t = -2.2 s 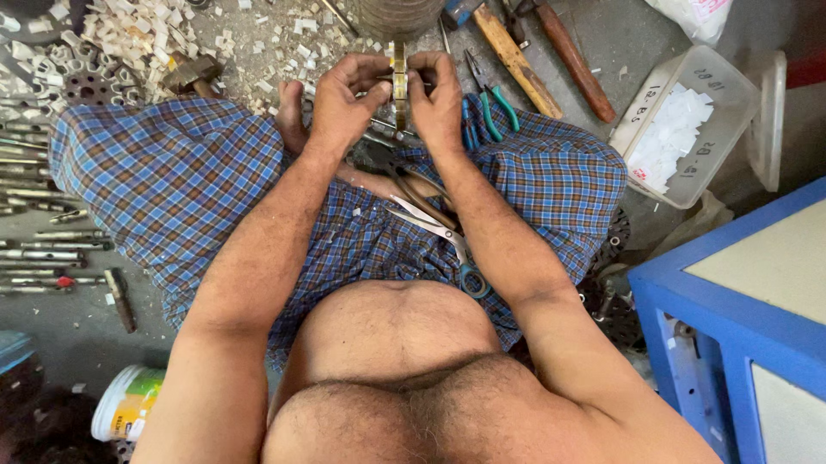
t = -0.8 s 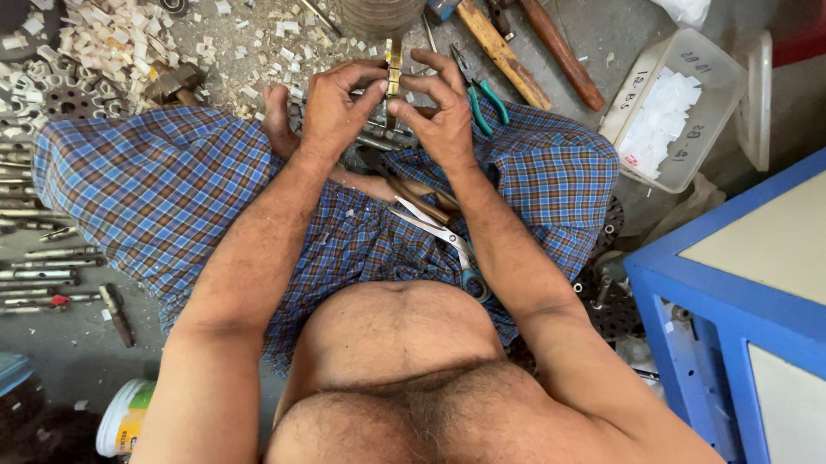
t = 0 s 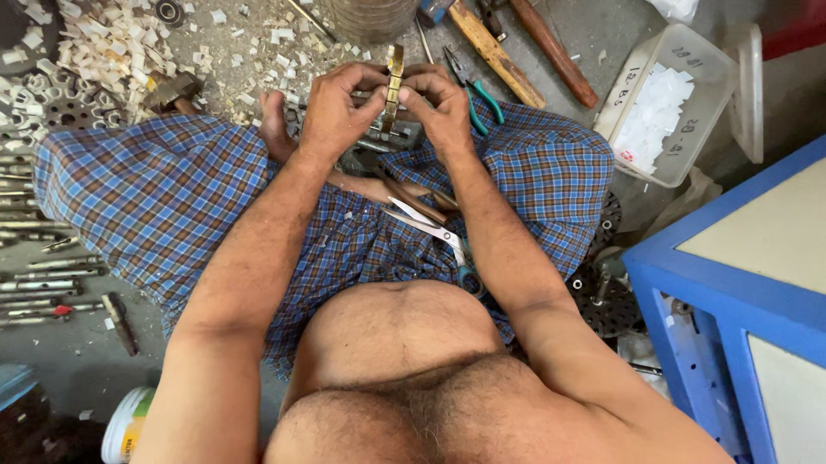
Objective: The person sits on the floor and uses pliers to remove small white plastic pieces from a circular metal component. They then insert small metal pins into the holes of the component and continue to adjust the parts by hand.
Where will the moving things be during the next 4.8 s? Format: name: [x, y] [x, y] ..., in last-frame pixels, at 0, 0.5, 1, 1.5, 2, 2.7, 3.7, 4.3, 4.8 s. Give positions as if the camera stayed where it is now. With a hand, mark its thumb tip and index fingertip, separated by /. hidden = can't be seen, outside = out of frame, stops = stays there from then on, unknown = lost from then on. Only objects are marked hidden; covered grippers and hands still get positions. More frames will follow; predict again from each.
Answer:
round metal stator with white inserts: [392, 88] [394, 81] [396, 99] [287, 49] [240, 59] [226, 62] [121, 46] [199, 49] [205, 49]
green-handled needle-nose pliers: [470, 89] [470, 89] [466, 89] [463, 88] [449, 98] [333, 105] [377, 200] [270, 94] [293, 105]
left hand: [386, 91]/[385, 81] [389, 87]/[383, 77] [368, 65]/[370, 76] [278, 60]/[268, 25] [244, 63]/[213, 18] [255, 72]/[199, 21] [133, 39]/[81, 14] [209, 58]/[156, 20] [222, 59]/[165, 13]
right hand: [403, 93]/[402, 90] [393, 99]/[401, 79] [433, 61]/[430, 38] [457, 97]/[471, 86] [422, 114]/[459, 118] [313, 125]/[345, 121] [353, 217]/[376, 236] [268, 129]/[271, 101] [272, 129]/[318, 136]

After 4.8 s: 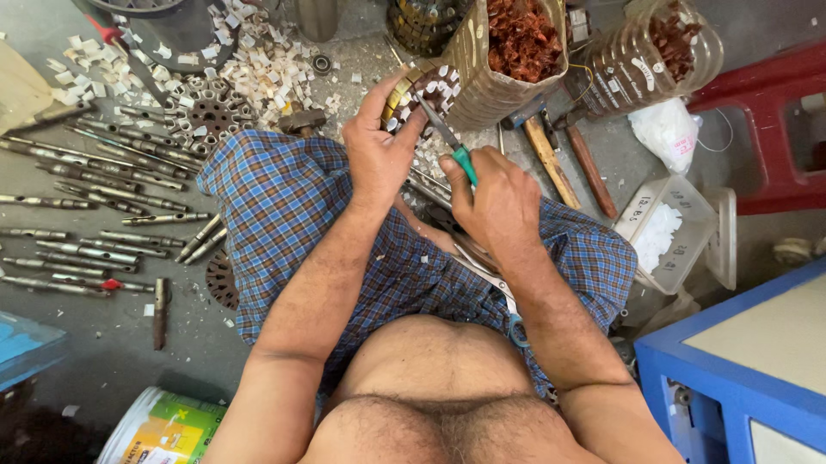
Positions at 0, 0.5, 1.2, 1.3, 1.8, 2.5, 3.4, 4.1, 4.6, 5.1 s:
round metal stator with white inserts: [419, 101] [431, 115] [418, 117] [424, 118] [424, 116] [424, 114] [421, 109] [418, 108] [405, 108] [420, 116]
green-handled needle-nose pliers: [460, 153] [472, 177] [487, 158] [488, 152] [482, 147] [475, 154] [487, 148] [477, 147] [485, 144] [481, 139]
left hand: [426, 110]/[409, 72] [440, 127]/[429, 91] [426, 117]/[406, 78] [431, 117]/[409, 78] [432, 116]/[412, 77] [436, 118]/[418, 82] [426, 111]/[408, 77] [433, 117]/[416, 82] [411, 107]/[390, 81] [435, 121]/[421, 93]
right hand: [446, 165]/[471, 180] [461, 187]/[473, 201] [475, 173]/[488, 177] [473, 172]/[495, 170] [466, 171]/[493, 159] [462, 167]/[489, 177] [473, 166]/[494, 164] [467, 158]/[489, 172] [470, 155]/[492, 154] [464, 145]/[493, 152]

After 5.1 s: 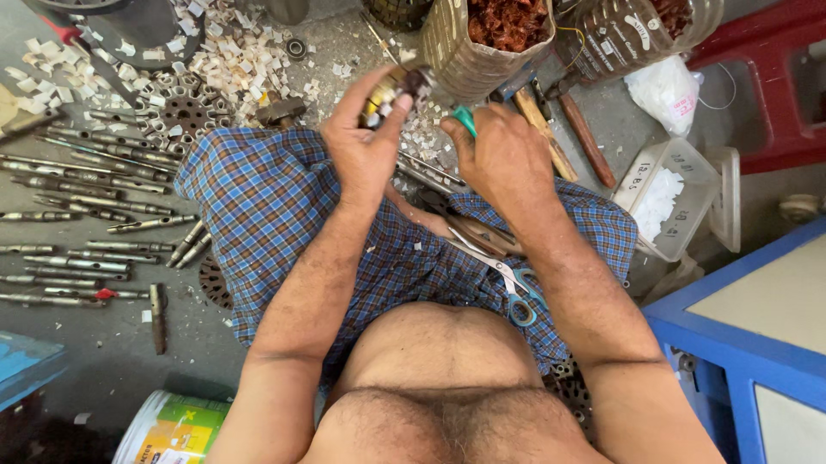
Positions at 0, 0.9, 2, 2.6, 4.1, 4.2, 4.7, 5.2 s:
round metal stator with white inserts: [394, 98] [385, 91] [415, 105] [400, 99] [397, 96] [398, 95] [400, 104] [390, 95]
green-handled needle-nose pliers: [461, 116] [460, 123] [467, 68] [459, 113] [462, 129] [459, 124] [440, 126] [466, 128]
left hand: [410, 102]/[392, 73] [400, 91]/[377, 60] [418, 112]/[411, 90] [398, 94]/[394, 85] [406, 99]/[389, 100] [408, 99]/[390, 100] [409, 107]/[391, 95] [397, 93]/[379, 83]
right hand: [442, 125]/[474, 129] [445, 135]/[473, 154] [448, 107]/[460, 90] [450, 142]/[467, 117] [450, 149]/[475, 154] [448, 142]/[465, 157] [433, 150]/[456, 163] [457, 158]/[476, 144]

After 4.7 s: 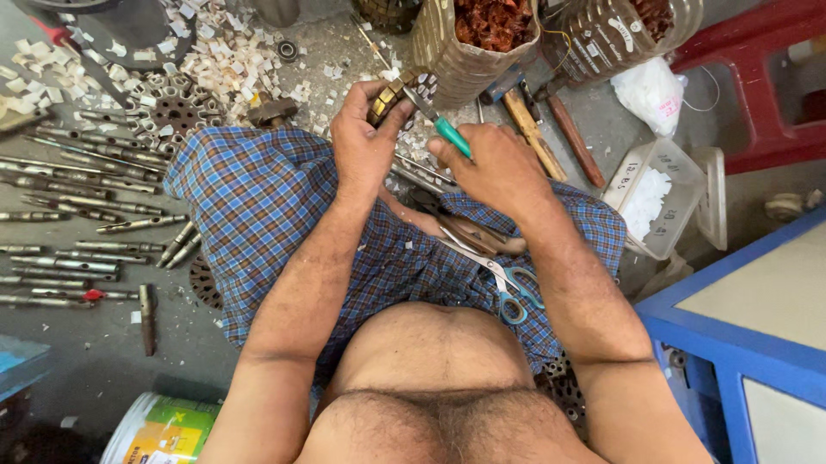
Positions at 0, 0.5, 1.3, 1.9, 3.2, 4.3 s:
green-handled needle-nose pliers: [439, 122] [465, 125] [459, 130] [453, 124] [450, 126] [446, 136]
left hand: [407, 103]/[390, 90] [396, 88]/[378, 78] [404, 92]/[377, 49] [421, 101]/[407, 76] [417, 110]/[399, 91] [417, 122]/[404, 79]
right hand: [432, 147]/[454, 160] [456, 155]/[474, 141] [446, 158]/[468, 146] [440, 145]/[462, 161] [441, 151]/[473, 153] [442, 160]/[469, 163]

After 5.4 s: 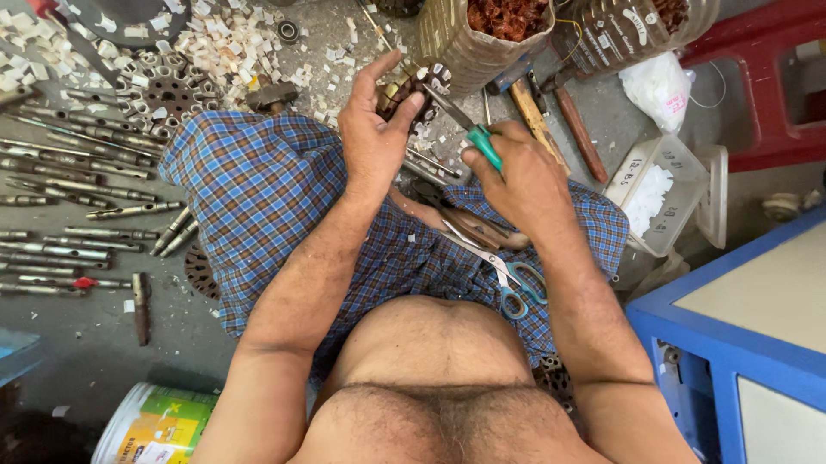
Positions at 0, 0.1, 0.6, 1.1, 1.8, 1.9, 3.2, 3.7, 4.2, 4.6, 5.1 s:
round metal stator with white inserts: [413, 97] [410, 94] [416, 98] [408, 97] [412, 97] [410, 96] [413, 103] [422, 112] stops
green-handled needle-nose pliers: [474, 131] [477, 128] [466, 122] [473, 135] [475, 131] [473, 134] [471, 134] [453, 135] [484, 134] [472, 133] [479, 137]
left hand: [419, 101]/[395, 56] [418, 95]/[396, 67] [427, 108]/[411, 89] [418, 104]/[402, 60] [422, 100]/[411, 71] [422, 100]/[413, 73] [427, 110]/[415, 80] [420, 119]/[411, 65] [425, 109]/[417, 79] [432, 118]/[422, 102] [426, 111]/[399, 93]
right hand: [464, 153]/[477, 148] [467, 155]/[487, 142] [459, 143]/[480, 152] [464, 159]/[484, 150] [468, 154]/[490, 155] [466, 154]/[485, 156] [461, 151]/[485, 158] [445, 158]/[473, 159] [470, 157]/[491, 148] [461, 151]/[484, 160] [470, 161]/[488, 151]

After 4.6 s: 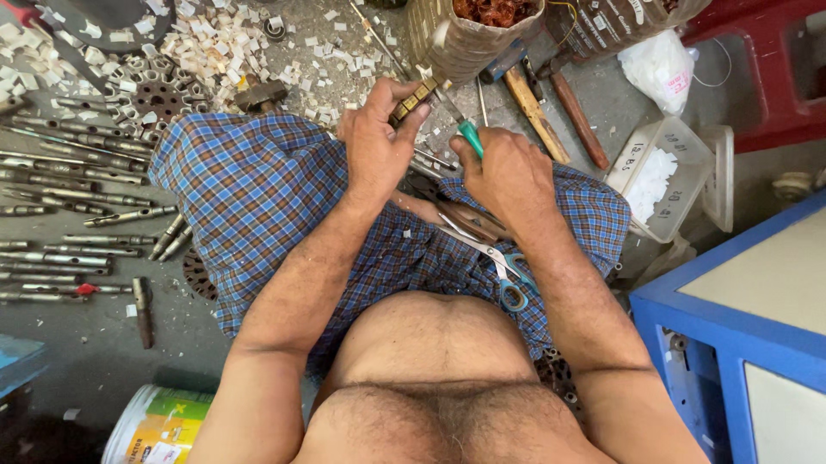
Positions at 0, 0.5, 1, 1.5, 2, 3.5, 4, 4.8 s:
green-handled needle-nose pliers: [465, 125] [472, 128] [467, 135] [451, 136] [472, 130] [476, 140] [474, 140] [456, 137]
left hand: [424, 111]/[413, 94] [417, 104]/[389, 86] [418, 105]/[392, 87] [417, 122]/[394, 63] [423, 112]/[415, 79] [425, 112]/[409, 58] [425, 113]/[407, 57] [417, 120]/[406, 66]
right hand: [454, 144]/[478, 153] [464, 154]/[482, 143] [460, 156]/[482, 153] [445, 157]/[471, 161] [465, 157]/[484, 147] [467, 166]/[490, 158] [464, 165]/[488, 160] [450, 161]/[470, 160]

